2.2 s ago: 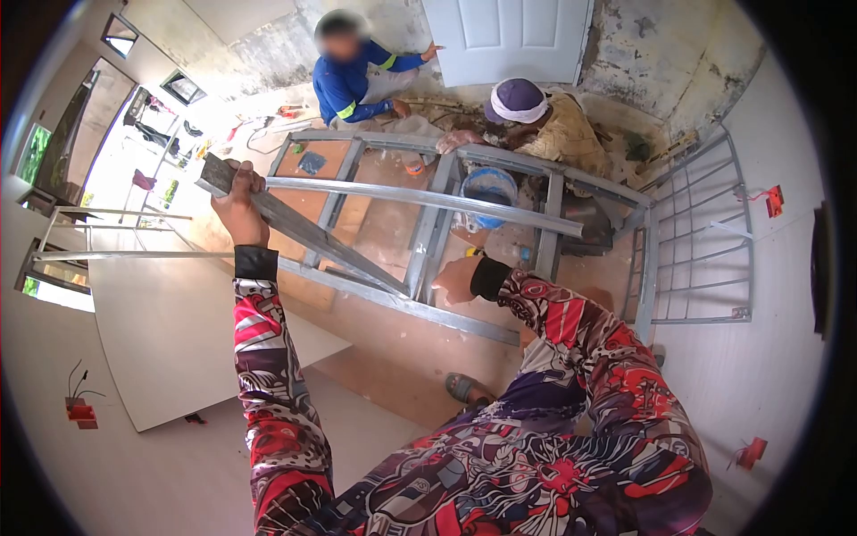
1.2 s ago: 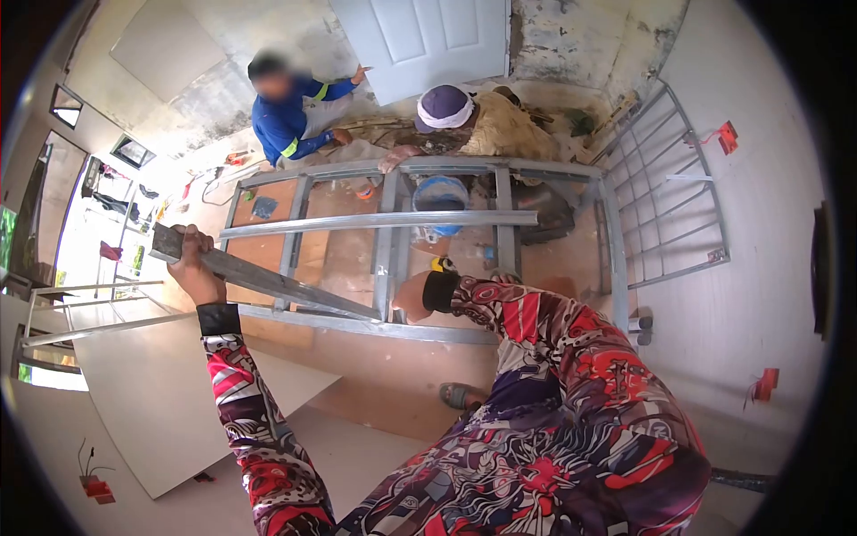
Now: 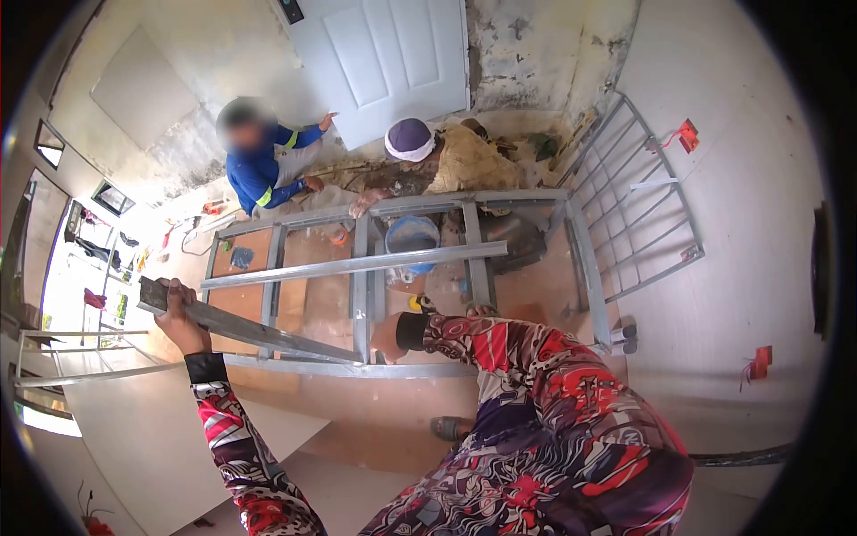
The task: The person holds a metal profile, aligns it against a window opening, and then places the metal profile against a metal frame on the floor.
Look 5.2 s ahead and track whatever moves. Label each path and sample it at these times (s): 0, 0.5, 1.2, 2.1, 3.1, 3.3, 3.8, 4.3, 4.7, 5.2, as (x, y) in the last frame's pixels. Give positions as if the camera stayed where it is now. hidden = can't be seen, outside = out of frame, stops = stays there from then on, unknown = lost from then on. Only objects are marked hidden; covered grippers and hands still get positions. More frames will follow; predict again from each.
grey metal profile: (250, 334) (243, 332) (242, 333) (242, 334) (235, 336) (232, 338) (229, 343) stops

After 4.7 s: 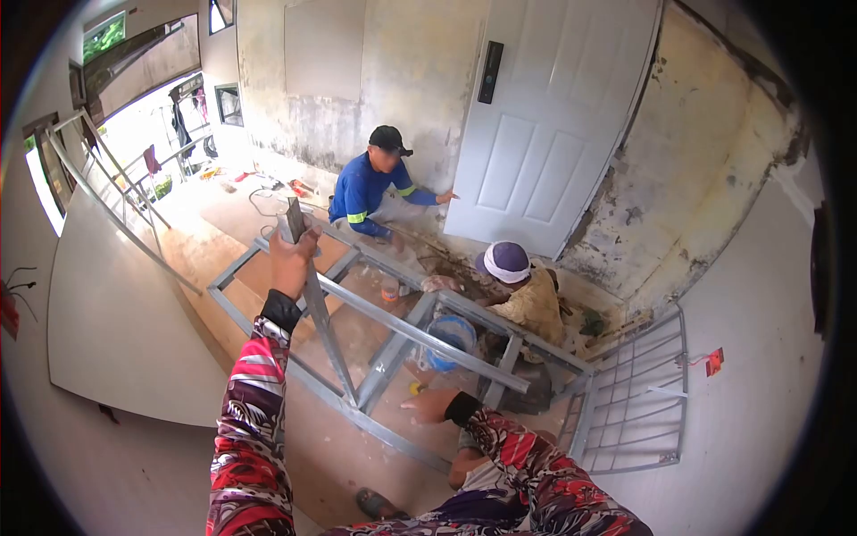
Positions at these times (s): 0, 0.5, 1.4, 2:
grey metal profile: (320, 314) (318, 313) (333, 321) (339, 318)

